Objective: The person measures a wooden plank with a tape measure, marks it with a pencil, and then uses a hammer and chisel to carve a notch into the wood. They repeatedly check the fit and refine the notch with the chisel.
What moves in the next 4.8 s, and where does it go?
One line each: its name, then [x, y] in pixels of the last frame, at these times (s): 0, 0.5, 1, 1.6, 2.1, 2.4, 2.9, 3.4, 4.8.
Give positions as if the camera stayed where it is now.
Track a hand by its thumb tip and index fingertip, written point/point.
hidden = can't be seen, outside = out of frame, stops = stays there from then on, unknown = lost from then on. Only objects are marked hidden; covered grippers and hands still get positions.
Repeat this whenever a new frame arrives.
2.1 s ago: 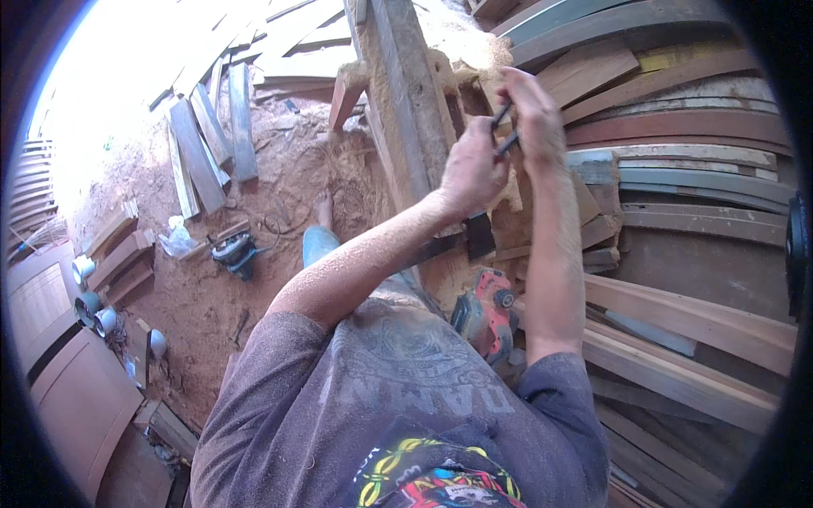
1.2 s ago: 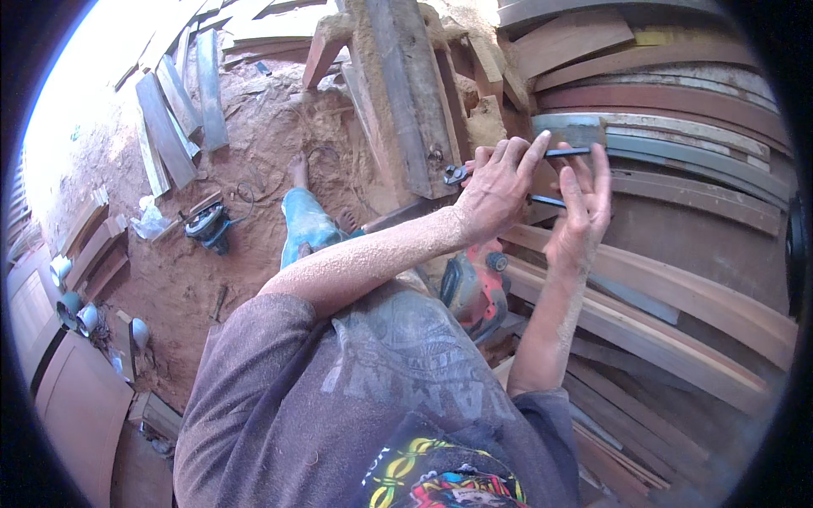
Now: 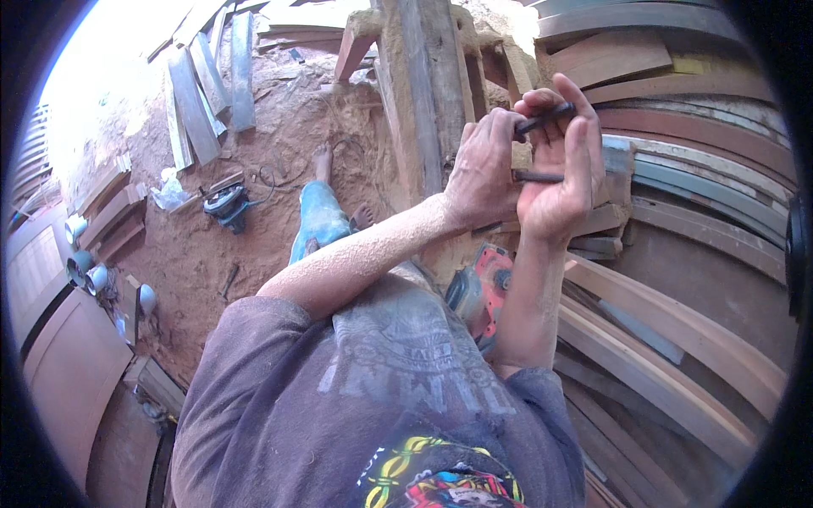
red-handled pincers: [514, 152] [517, 158] [517, 160] [484, 96] [479, 79] [470, 87] [531, 135] [520, 199] [524, 170]
left hand: [534, 171]/[522, 125] [544, 178]/[551, 111] [548, 174]/[554, 111] [516, 115]/[489, 89] [515, 93]/[490, 63] [508, 99]/[481, 71] [533, 151]/[542, 107] [537, 219]/[568, 160] [539, 185]/[551, 124]
right hand: [587, 122]/[559, 79] [617, 142]/[607, 92] [620, 144]/[609, 98] [493, 10]/[486, 42] [472, 10]/[476, 33] [476, 11]/[468, 42] [570, 95]/[577, 70] [578, 196]/[613, 167] [613, 158]/[603, 119]

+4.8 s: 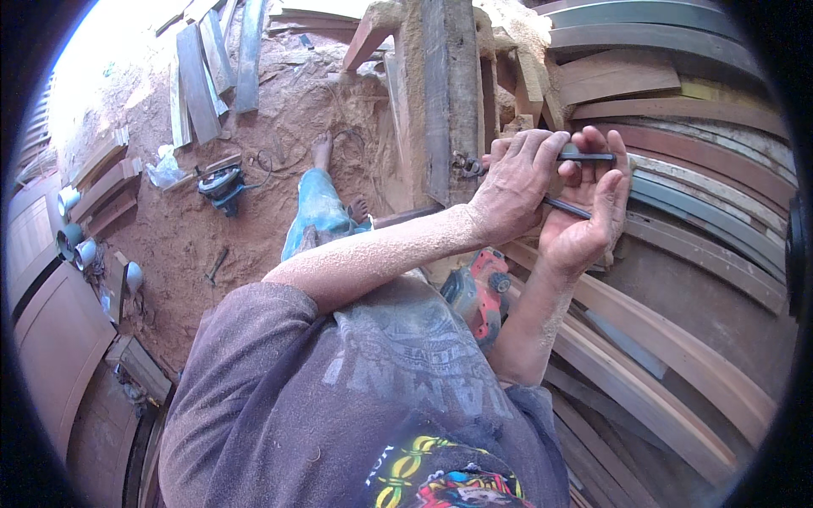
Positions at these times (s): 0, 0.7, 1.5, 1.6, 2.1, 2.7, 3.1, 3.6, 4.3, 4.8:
red-handled pincers: [531, 175] [527, 145] [490, 83] [484, 74] [523, 213] [476, 255] [488, 236] [483, 218] [468, 228] [432, 290]
weathered wooden beam: [451, 76] [451, 76] [451, 76] [451, 76] [451, 76] [451, 76] [473, 38] outside outside outside
left hand: [543, 192]/[561, 133] [543, 148]/[527, 119] [540, 86]/[505, 48] [523, 76]/[491, 51] [520, 228]/[556, 197] [462, 195]/[527, 170] [430, 26]/[469, 4] [456, 34]/[476, 23] [444, 38]/[474, 24] [425, 34]/[469, 27]
right hand: [620, 171]/[613, 133] [578, 84]/[550, 85] [481, 20]/[480, 30] [476, 16]/[474, 28] [574, 233]/[597, 212] [487, 310]/[503, 275] [510, 292]/[526, 251] [498, 275]/[525, 238] [475, 291]/[514, 250] [412, 348]/[471, 318]

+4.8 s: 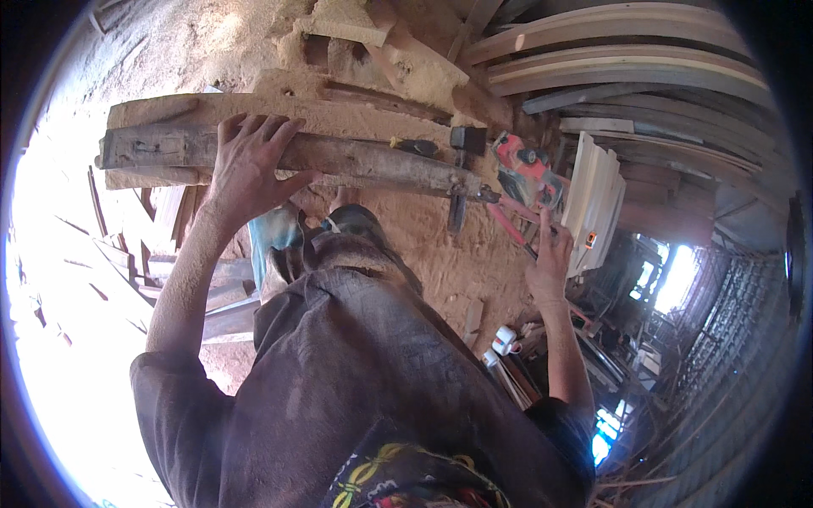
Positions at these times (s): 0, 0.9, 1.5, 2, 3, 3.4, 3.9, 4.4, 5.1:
red-handled pincers: [511, 217] [510, 214] [499, 223] [491, 243] [489, 223] [486, 223] [500, 201] [491, 210] [499, 197]
weathered wooden beam: [292, 152] [275, 148] [282, 154] [303, 176] [304, 165] [306, 171] [298, 156] [305, 160] [297, 154]
left hand: [309, 171]/[297, 115] [247, 179]/[254, 115] [240, 190]/[247, 129] [232, 204]/[232, 149] [222, 190]/[230, 136] [216, 188]/[223, 139] [234, 174]/[236, 125] [222, 178]/[227, 128] [231, 173]/[234, 125]
right hand: [538, 250]/[544, 210] [529, 241]/[532, 238] [512, 262]/[522, 245] [516, 270]/[514, 251] [513, 244]/[516, 232] [508, 238]/[500, 222] [521, 219]/[525, 202] [520, 226]/[513, 205] [525, 210]/[523, 188]

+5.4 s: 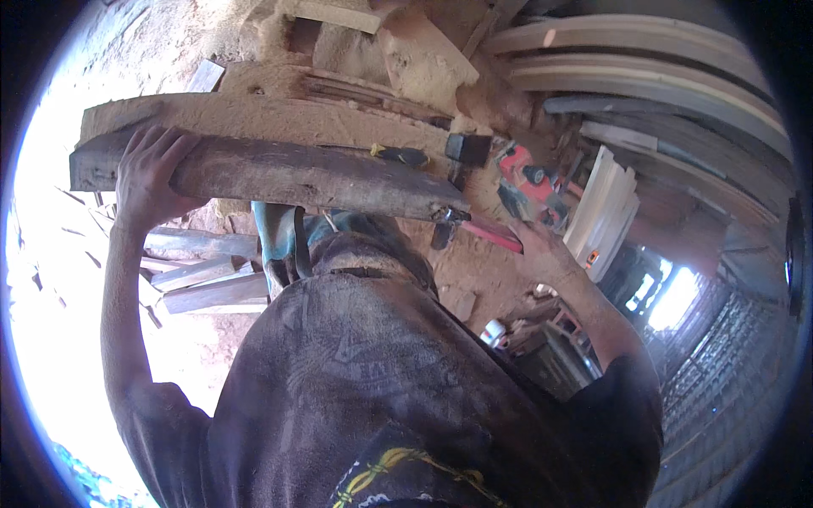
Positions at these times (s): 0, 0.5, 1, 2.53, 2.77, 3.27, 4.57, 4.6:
red-handled pincers: [484, 232] [484, 230] [488, 230] [527, 239] [491, 227] [402, 232] hidden hidden
weathered wooden beam: [269, 171] [273, 172] [272, 168] [275, 155] [275, 147] [265, 151] stops
metal nail: hidden hidden hidden hidden [474, 161] [399, 165] hidden hidden
left hand: [190, 189]/[193, 136] [191, 190]/[194, 135] [190, 186]/[190, 134] [204, 176]/[196, 130] [209, 177]/[202, 120] [380, 229]/[388, 233] [406, 275]/[411, 263] [404, 277]/[409, 265]
right hand: [514, 254]/[511, 226] [503, 242]/[497, 215] [523, 248]/[521, 216] [528, 268]/[538, 253] [483, 255]/[491, 242] [389, 253]/[397, 240] [425, 227]/[436, 210] [419, 235]/[428, 217]

